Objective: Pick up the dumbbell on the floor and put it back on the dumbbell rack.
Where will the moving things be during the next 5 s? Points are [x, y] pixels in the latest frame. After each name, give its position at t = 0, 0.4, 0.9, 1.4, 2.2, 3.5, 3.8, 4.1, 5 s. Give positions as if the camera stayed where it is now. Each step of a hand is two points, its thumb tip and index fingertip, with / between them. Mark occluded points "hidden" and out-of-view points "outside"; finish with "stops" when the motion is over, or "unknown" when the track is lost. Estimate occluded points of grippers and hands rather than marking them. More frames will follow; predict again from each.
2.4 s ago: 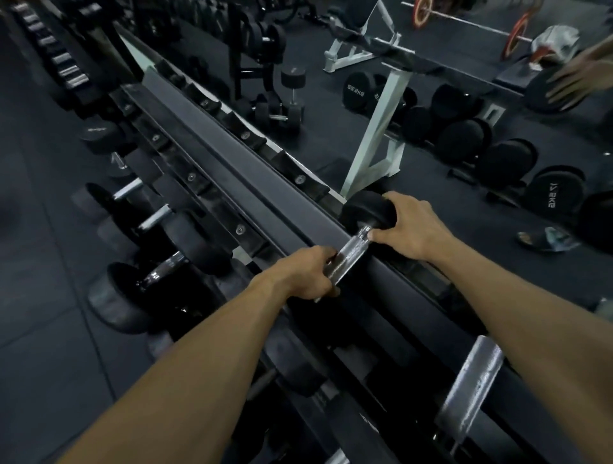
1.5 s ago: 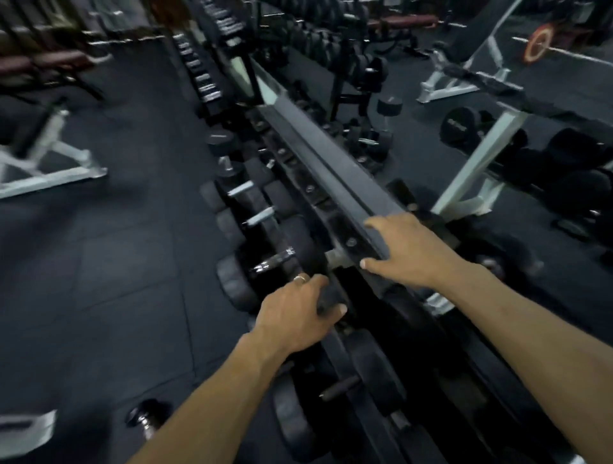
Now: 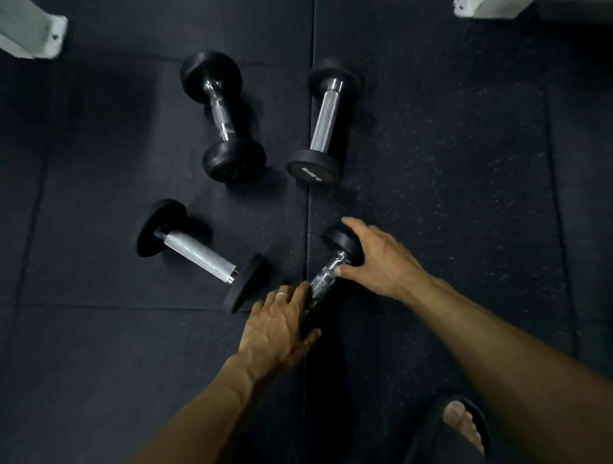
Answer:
small black dumbbell with contoured chrome handle: [324, 279] [321, 283] [353, 272] hidden hidden hidden hidden hidden hidden
left hand: [323, 324]/[309, 274] [306, 312]/[309, 284] [314, 329]/[331, 275] unknown
right hand: [333, 271]/[343, 216] [334, 262]/[334, 224] [383, 227]/[382, 147] unknown

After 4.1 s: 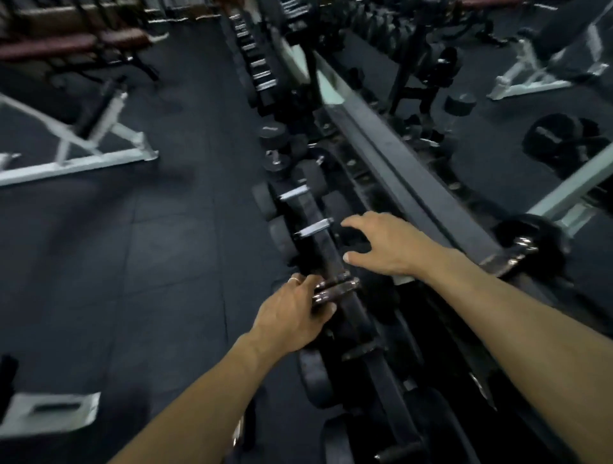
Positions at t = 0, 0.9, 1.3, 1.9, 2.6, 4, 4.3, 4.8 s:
thin-headed black dumbbell with straight chrome handle: outside outside outside outside outside [405, 188] [428, 180] [427, 181]
left hand: [335, 301]/[323, 277] outside outside outside outside [395, 219]/[395, 201] [412, 203]/[415, 190] [417, 197]/[415, 185]
right hand: [343, 257]/[341, 220] outside outside outside outside [427, 168]/[430, 164] [450, 167]/[453, 164] [446, 169]/[452, 163]

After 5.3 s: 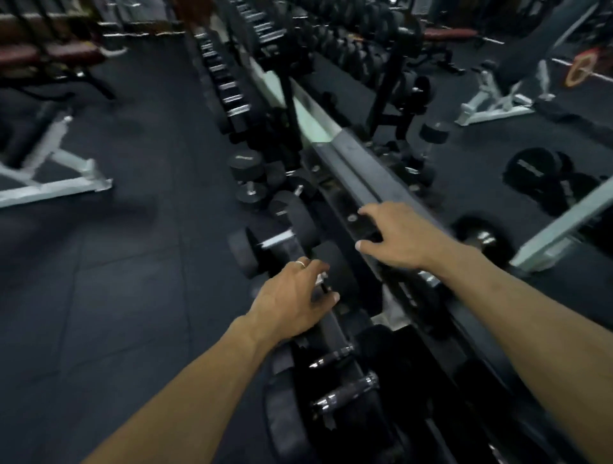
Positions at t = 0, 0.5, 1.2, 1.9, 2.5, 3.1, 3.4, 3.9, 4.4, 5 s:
thin-headed black dumbbell with straight chrome handle: outside outside outside outside outside outside [169, 253] [365, 191] [385, 182] [376, 183]
left hand: [338, 291]/[328, 264] outside outside outside outside outside [168, 294]/[177, 256] [352, 220]/[362, 196] [372, 208]/[380, 192] [342, 181]/[338, 178]
right hand: [354, 244]/[360, 208] [105, 456]/[116, 406] outside outside outside outside/[30, 322] [190, 222]/[192, 213] [386, 175]/[383, 170] [405, 171]/[404, 161] [357, 155]/[368, 133]

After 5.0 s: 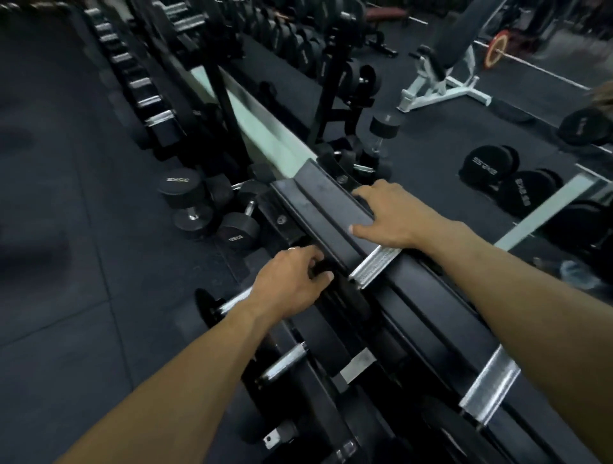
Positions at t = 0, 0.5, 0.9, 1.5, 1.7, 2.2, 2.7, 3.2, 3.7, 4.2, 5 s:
small black dumbbell with contoured chrome handle: outside outside outside outside outside outside outside outside outside [212, 213] [316, 181]
left hand: [331, 271]/[322, 258] outside/[77, 448] outside outside outside outside outside outside outside [204, 248]/[208, 226] [300, 197]/[304, 190]
right hand: [347, 230]/[354, 190] [101, 435]/[114, 357] outside outside outside outside outside outside outside [222, 190]/[228, 166] [328, 169]/[334, 154]

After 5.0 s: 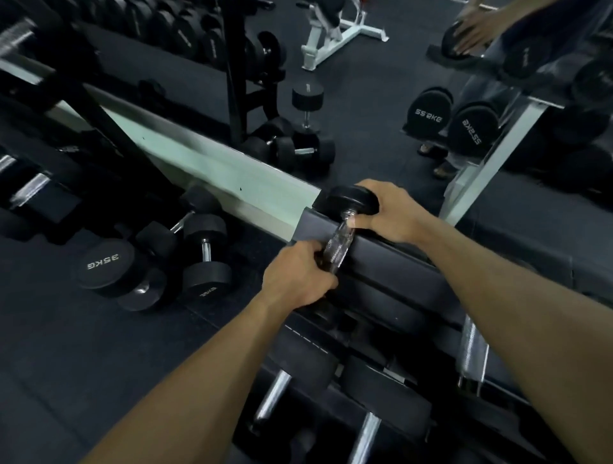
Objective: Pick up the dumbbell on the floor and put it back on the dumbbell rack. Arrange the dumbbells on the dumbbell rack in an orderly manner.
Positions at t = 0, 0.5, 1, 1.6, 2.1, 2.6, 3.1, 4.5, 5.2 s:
thin-headed black dumbbell with straight chrome handle: [473, 344] [473, 344] [473, 344] [484, 339] [495, 343] [485, 338] stops
left hand: [334, 282]/[328, 264] [351, 304]/[313, 272] [351, 305]/[311, 267] [503, 397]/[449, 320] [544, 422]/[442, 345] [520, 416]/[441, 339] [524, 421]/[444, 335] outside outside
right hand: [348, 225]/[347, 202] [357, 223]/[355, 204] [361, 226]/[367, 198] [505, 313]/[513, 269] [531, 310]/[536, 248] [509, 285]/[503, 272] [513, 286]/[504, 269] outside outside

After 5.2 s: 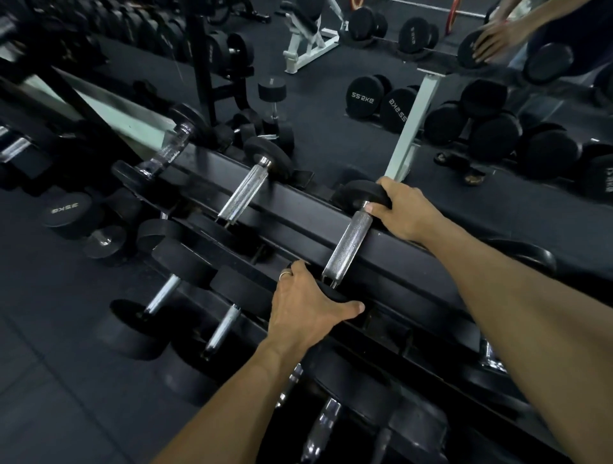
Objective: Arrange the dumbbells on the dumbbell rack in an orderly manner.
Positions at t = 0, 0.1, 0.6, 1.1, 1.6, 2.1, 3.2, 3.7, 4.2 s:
small black dumbbell with contoured chrome handle: [495, 339] [495, 339] [495, 339] [495, 339] [510, 321] [507, 322] [514, 326] stops
left hand: [365, 305]/[310, 267] [365, 305]/[311, 268] [409, 307]/[356, 256] [573, 407]/[457, 329] [554, 410]/[465, 331] [540, 413]/[456, 324] outside outside outside
right hand: [368, 206]/[373, 202] [365, 204]/[372, 202] [425, 233]/[437, 197] [559, 277]/[569, 235] [524, 274]/[522, 253] [528, 278]/[532, 261] outside outside outside

